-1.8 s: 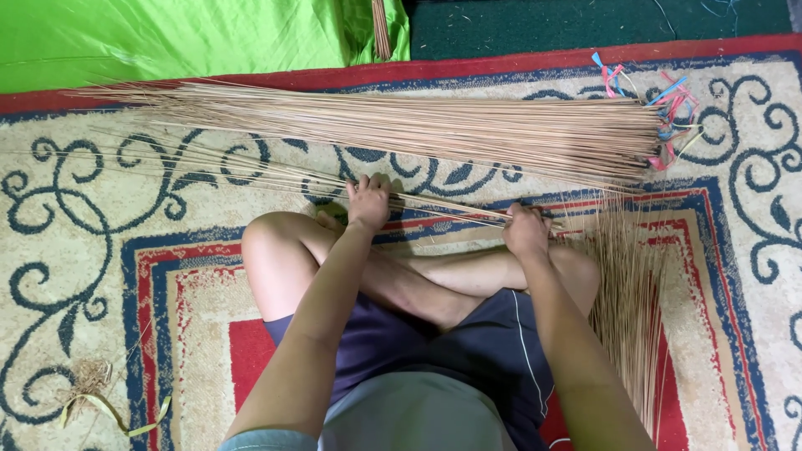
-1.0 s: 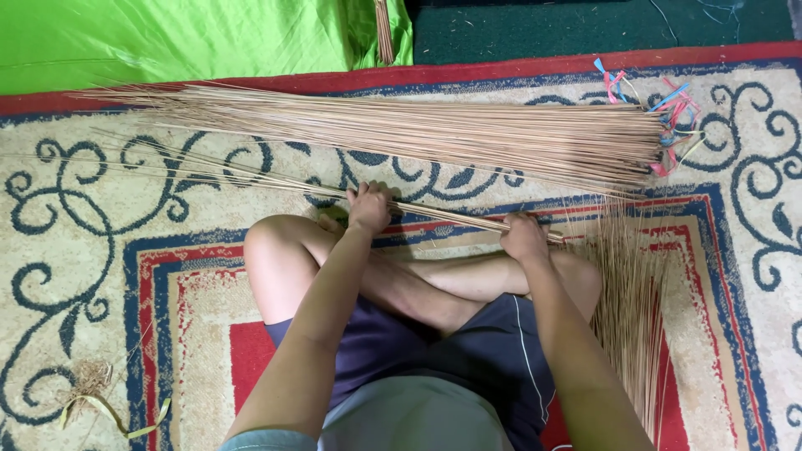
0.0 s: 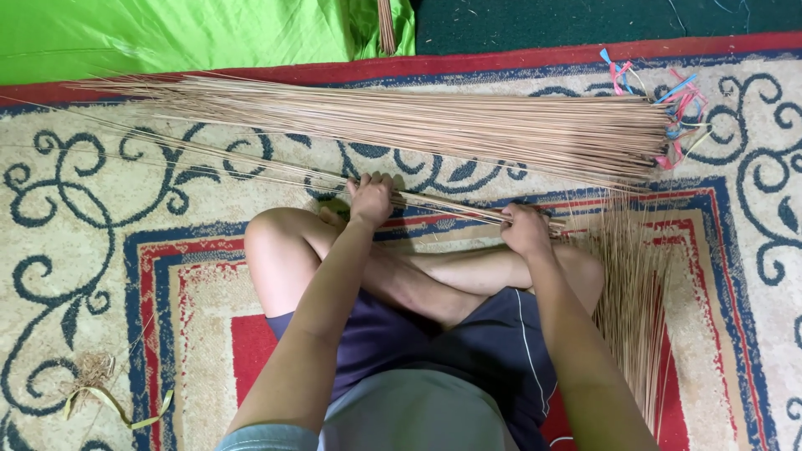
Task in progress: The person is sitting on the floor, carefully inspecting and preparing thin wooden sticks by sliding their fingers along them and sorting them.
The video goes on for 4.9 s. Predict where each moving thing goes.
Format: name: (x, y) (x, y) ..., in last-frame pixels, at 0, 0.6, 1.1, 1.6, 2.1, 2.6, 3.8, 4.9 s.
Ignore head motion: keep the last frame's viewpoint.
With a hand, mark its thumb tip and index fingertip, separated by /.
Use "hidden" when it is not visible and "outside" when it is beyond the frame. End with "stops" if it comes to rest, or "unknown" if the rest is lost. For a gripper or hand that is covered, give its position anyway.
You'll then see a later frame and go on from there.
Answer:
left hand: (385, 199)/(386, 193) (388, 201)/(386, 194) (391, 197)/(387, 191) (388, 203)/(389, 194) (385, 202)/(388, 191) (384, 200)/(387, 192) (385, 202)/(389, 197) (397, 217)/(397, 197)
right hand: (503, 222)/(502, 217) (503, 221)/(499, 219) (503, 220)/(500, 219) (502, 220)/(502, 221) (503, 220)/(503, 220) (504, 221)/(503, 219) (503, 221)/(504, 223) (492, 237)/(495, 222)

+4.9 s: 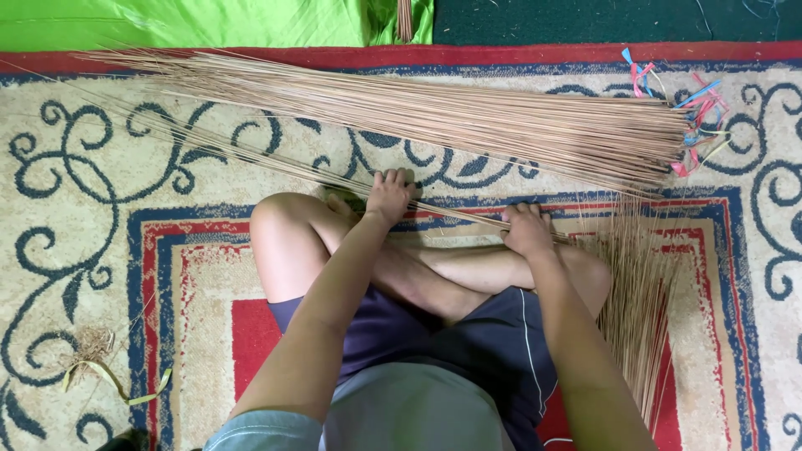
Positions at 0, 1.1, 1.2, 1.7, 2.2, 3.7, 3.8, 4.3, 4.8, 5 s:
left hand: (405, 208)/(407, 188) (404, 199)/(407, 194) (404, 199)/(406, 196) (409, 205)/(411, 192) (413, 211)/(418, 196) (412, 196)/(404, 188) (411, 196)/(403, 189) (409, 190)/(403, 187) (411, 200)/(407, 191) (411, 198)/(406, 190)
right hand: (501, 234)/(505, 219) (511, 229)/(507, 217) (510, 228)/(508, 219) (510, 231)/(512, 217) (505, 236)/(505, 228) (623, 199)/(591, 189) (618, 195)/(583, 186) (622, 195)/(587, 187) (616, 192)/(572, 186) (618, 192)/(573, 184)

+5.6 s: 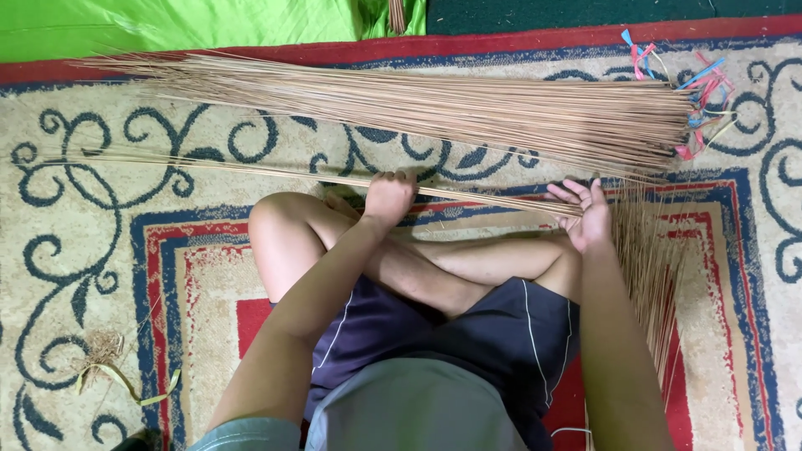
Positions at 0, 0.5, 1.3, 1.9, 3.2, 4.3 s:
left hand: (409, 193)/(406, 188) (406, 197)/(400, 201) (408, 201)/(404, 206) (419, 196)/(414, 189) (409, 193)/(411, 189) (414, 167)/(417, 152)
right hand: (602, 180)/(566, 180) (583, 185)/(583, 183) (489, 220)/(494, 216) (491, 214)/(496, 212) (495, 213)/(499, 206) (498, 187)/(508, 156)

